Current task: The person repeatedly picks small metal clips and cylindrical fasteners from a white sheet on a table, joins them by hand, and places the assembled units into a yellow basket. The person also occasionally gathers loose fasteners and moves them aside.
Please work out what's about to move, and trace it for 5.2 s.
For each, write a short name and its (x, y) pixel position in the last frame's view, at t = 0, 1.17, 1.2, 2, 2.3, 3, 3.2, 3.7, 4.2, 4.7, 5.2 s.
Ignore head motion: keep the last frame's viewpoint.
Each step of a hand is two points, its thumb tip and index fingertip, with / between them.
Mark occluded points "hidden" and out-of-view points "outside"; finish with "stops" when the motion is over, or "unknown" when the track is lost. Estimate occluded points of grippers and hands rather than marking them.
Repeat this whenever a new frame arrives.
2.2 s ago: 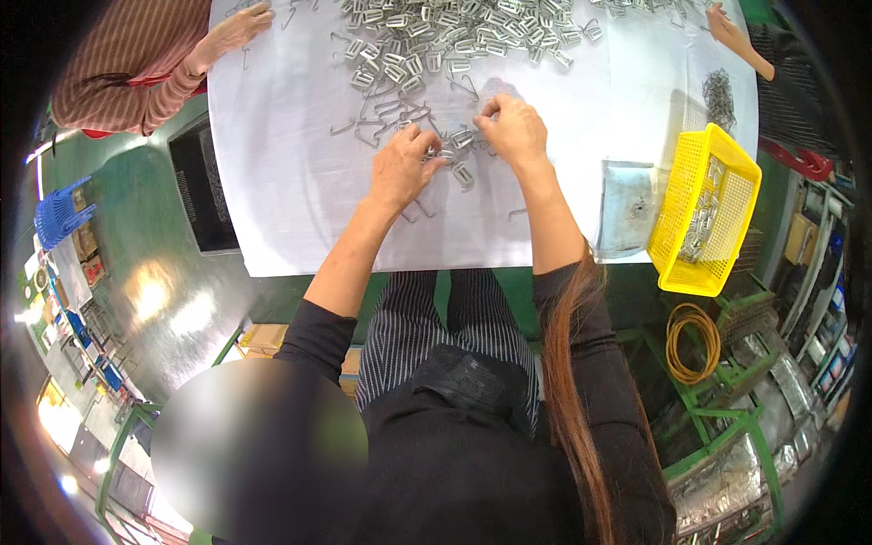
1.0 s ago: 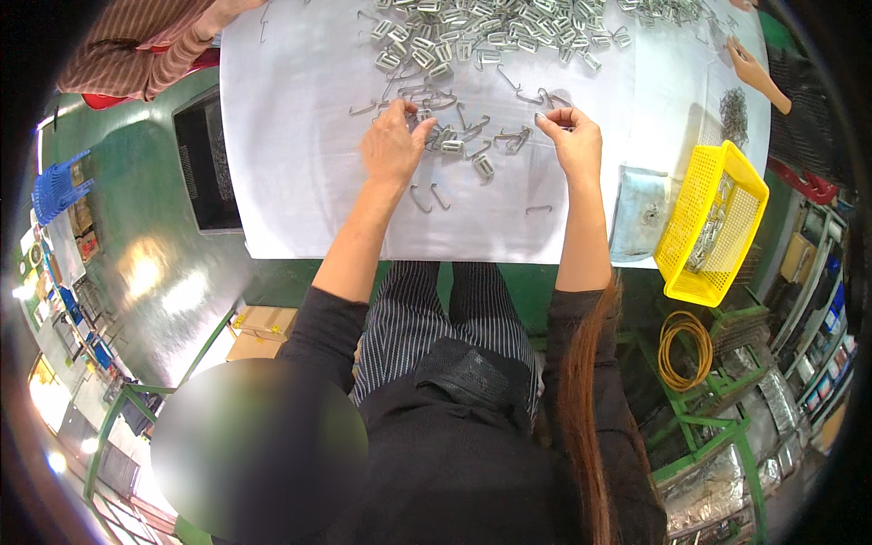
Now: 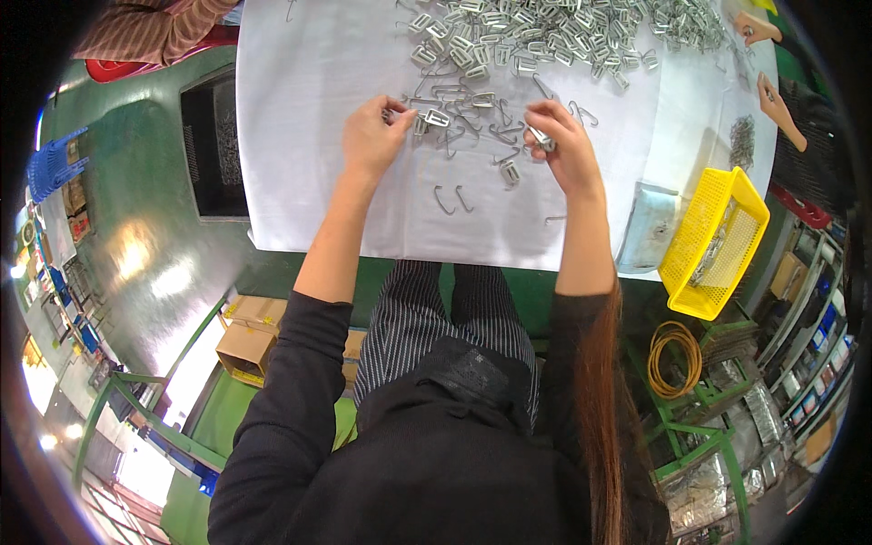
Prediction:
slotted metal buckle: (510, 173) (505, 176) (505, 177) (672, 232) hidden hidden hidden hidden hidden hidden hidden
handful of metal buckles: (391, 116) (382, 129) (377, 132) (599, 165) (733, 262) hidden hidden hidden hidden hidden hidden
handful of metal buckles: (540, 136) (526, 171) (526, 173) (659, 243) (728, 272) hidden hidden hidden hidden hidden hidden
bunch of wire hooks: (466, 116) (466, 116) (466, 116) (466, 116) (466, 116) (418, 114) (385, 126) (333, 130) (279, 155) (233, 132) hidden
slotted metal buckle: hidden hidden hidden hidden hidden hidden (351, 84) (351, 84) (373, 93) (616, 218) hidden
left hand: (415, 114)/(402, 117) (384, 110)/(396, 116) (377, 106)/(392, 113) (619, 179)/(606, 169) (731, 265)/(743, 240) (417, 129)/(397, 89) (445, 193)/(437, 155) (385, 137)/(390, 105) (352, 184)/(364, 154) (227, 147)/(217, 132) (388, 22)/(380, 13)
right hand: (532, 112)/(529, 113) (504, 173)/(521, 173) (506, 174)/(523, 174) (661, 227)/(665, 227) (731, 265)/(740, 268) (423, 130)/(435, 96) (474, 145)/(488, 117) (392, 89)/(389, 80) (372, 98)/(385, 91) (605, 217)/(619, 215) (612, 145)/(619, 134)

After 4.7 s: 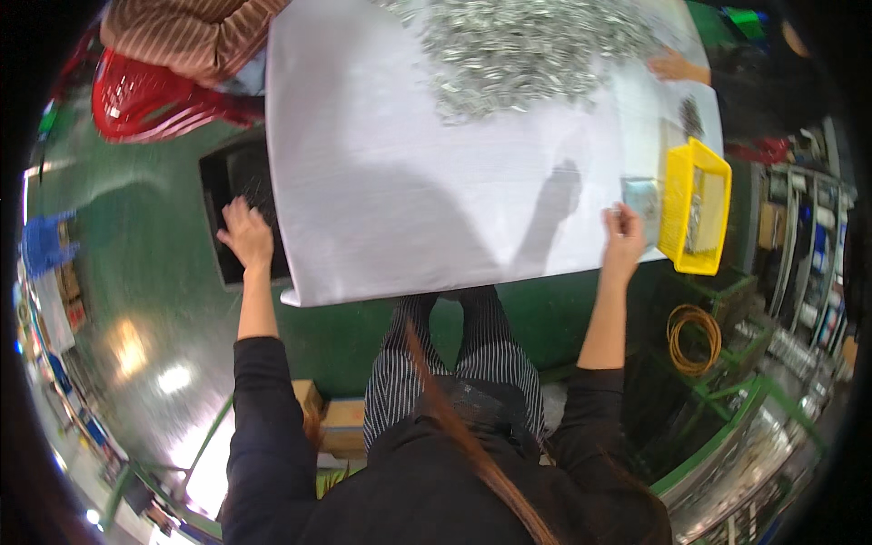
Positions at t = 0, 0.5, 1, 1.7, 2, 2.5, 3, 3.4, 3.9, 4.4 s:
clump of buckles with hooks: hidden (462, 97) (475, 103) (457, 119) (487, 118) (544, 134) stops
handful of metal buckles: hidden hidden hidden hidden hidden (470, 145) (492, 151) (492, 144) (473, 147) (434, 154)
handful of metal buckles: hidden hidden hidden hidden hidden (565, 145) (573, 140) (594, 158) (571, 138) (543, 139)
left hand: (253, 212)/(241, 198) (402, 86)/(392, 79) (473, 88)/(468, 82) (486, 155)/(488, 139) (503, 143)/(496, 131) (469, 133)/(469, 135) (494, 138)/(495, 144) (504, 146)/(491, 132) (484, 138)/(478, 145) (449, 150)/(436, 157)
right hand: (607, 212)/(616, 208) (594, 157)/(596, 147) (475, 112)/(486, 82) (564, 168)/(561, 159) (567, 153)/(573, 141) (567, 148)/(567, 143) (578, 140)/(576, 138) (602, 150)/(595, 145) (568, 136)/(569, 141) (536, 126)/(528, 123)

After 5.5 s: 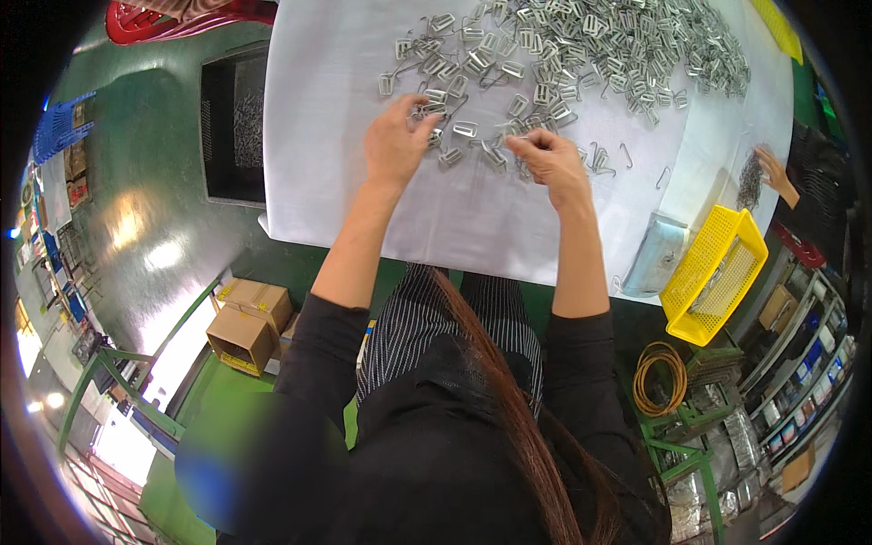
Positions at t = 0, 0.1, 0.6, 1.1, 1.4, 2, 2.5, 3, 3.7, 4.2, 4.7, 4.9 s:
handful of metal buckles: (422, 112) (426, 112) (441, 114) (414, 137) (442, 162) (392, 134) (350, 117) (350, 82) (387, 87) (450, 61) (408, 61) (438, 67)
handful of metal buckles: (525, 139) (530, 143) (510, 100) (500, 149) (557, 190) (514, 169) (486, 105) (457, 90) (541, 99) (551, 81) (531, 81) (531, 90)
left hand: (435, 114)/(424, 106) (439, 113)/(429, 105) (465, 117)/(457, 109) (428, 141)/(427, 137) (453, 172)/(440, 162) (413, 133)/(400, 133) (366, 109)/(363, 112) (382, 75)/(368, 81) (413, 83)/(406, 90) (469, 62)/(455, 57) (435, 54)/(435, 60) (462, 68)/(446, 63)
right hand: (510, 141)/(523, 153) (519, 141)/(532, 158) (501, 96)/(519, 98) (489, 155)/(505, 142) (555, 177)/(545, 167) (508, 150)/(506, 146) (469, 110)/(484, 109) (440, 90)/(450, 92) (537, 78)/(527, 77) (553, 71)/(539, 63) (516, 75)/(518, 84) (524, 61)/(514, 66)

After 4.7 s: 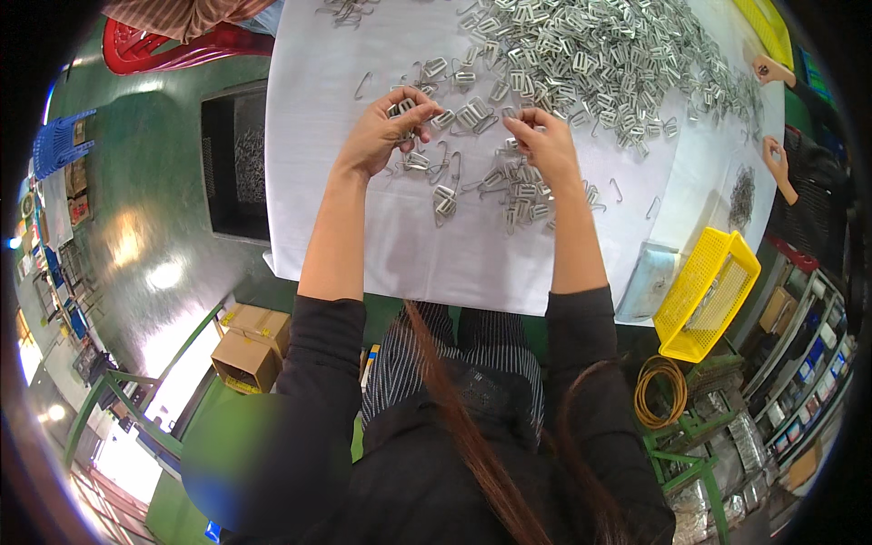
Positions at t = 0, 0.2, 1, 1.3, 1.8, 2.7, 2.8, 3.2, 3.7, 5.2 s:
handful of metal buckles: (405, 112) (435, 112) (458, 91) (445, 99) (718, 285) hidden hidden hidden hidden hidden
handful of metal buckles: (525, 124) (524, 137) (518, 128) (502, 131) (723, 295) hidden hidden hidden hidden hidden
handful of metal buckles: hidden hidden hidden hidden hidden hidden (489, 142) (513, 127) (499, 146) (457, 186)
handful of metal buckles: hidden hidden hidden hidden hidden hidden (556, 161) (552, 169) (587, 197) (592, 206)
left hand: (431, 105)/(431, 109) (457, 113)/(442, 107) (466, 98)/(455, 86) (457, 100)/(446, 90) (721, 295)/(720, 278) (504, 139)/(497, 130) (497, 146)/(490, 128) (529, 108)/(528, 113) (513, 150)/(506, 160) (465, 175)/(475, 159)
right hand: (510, 119)/(512, 126) (517, 108)/(507, 112) (510, 128)/(518, 120) (491, 137)/(505, 129) (716, 293)/(721, 290) (530, 150)/(539, 145) (552, 160)/(561, 157) (542, 170)/(548, 169) (591, 198)/(593, 202) (597, 187)/(591, 179)

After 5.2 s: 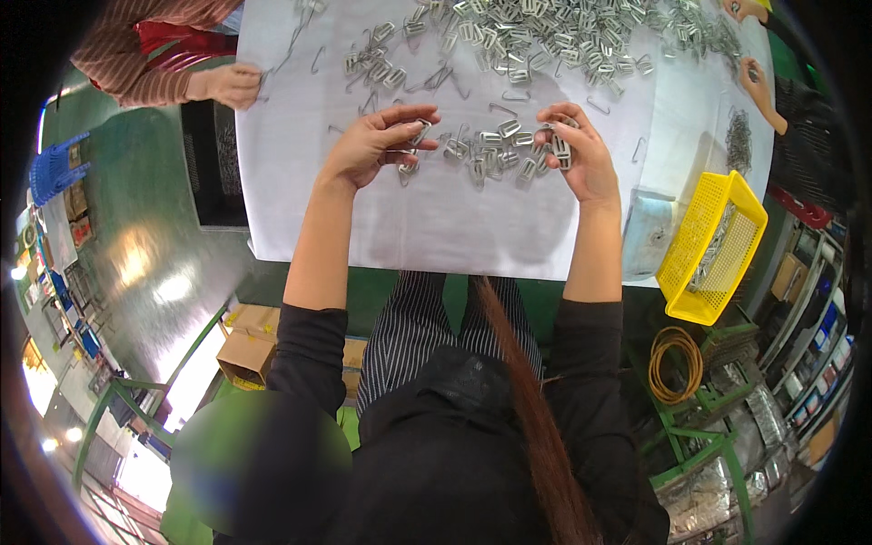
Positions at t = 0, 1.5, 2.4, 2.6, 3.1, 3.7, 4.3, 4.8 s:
handful of metal buckles: (413, 140) (453, 141) (416, 163) (436, 161) (441, 179) (464, 145) (447, 143) (445, 144)
handful of metal buckles: (560, 143) (527, 131) (527, 131) (592, 129) (565, 118) (601, 156) (604, 173) (614, 188)
left hand: (419, 128)/(430, 113) (467, 147)/(460, 135) (430, 139)/(436, 152) (461, 155)/(448, 169) (469, 153)/(471, 156) (480, 147)/(468, 140) (449, 131)/(442, 151) (459, 138)/(441, 155)
right hand: (560, 121)/(554, 115) (514, 128)/(525, 121) (523, 131)/(527, 125) (570, 133)/(568, 128) (547, 113)/(557, 114) (599, 148)/(602, 147) (602, 164)/(603, 167) (603, 182)/(608, 184)

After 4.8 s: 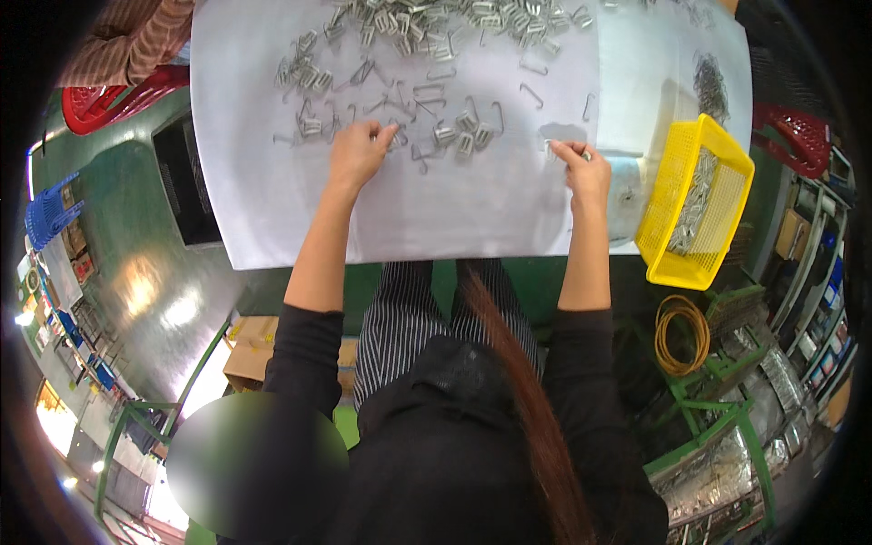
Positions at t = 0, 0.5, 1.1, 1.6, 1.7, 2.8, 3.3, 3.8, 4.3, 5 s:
handful of metal buckles: (386, 134) (460, 120) (408, 133) (415, 132) (405, 132) hidden hidden hidden hidden hidden
handful of metal buckles: (568, 151) (490, 130) (464, 142) (470, 122) (471, 124) hidden hidden hidden hidden hidden
small cluster of buckles with hooks: (304, 71) (304, 71) (304, 71) (304, 71) (304, 71) (304, 71) (304, 71) (317, 65) (345, 93) (345, 93)
left hand: (398, 126)/(385, 145) (471, 119)/(454, 118) (422, 138)/(408, 130) (426, 137)/(411, 126) (422, 136)/(410, 130) (569, 78)/(562, 58) (308, 168)/(308, 158) (315, 65)/(300, 51) (338, 46)/(343, 44) (362, 44)/(356, 33)
right hand: (554, 147)/(563, 149) (488, 135)/(499, 127) (459, 150)/(477, 145) (468, 131)/(471, 117) (471, 130)/(472, 116) (566, 203)/(581, 174) (497, 109)/(515, 79) (337, 83)/(340, 68) (373, 97)/(378, 97) (398, 59)/(398, 59)

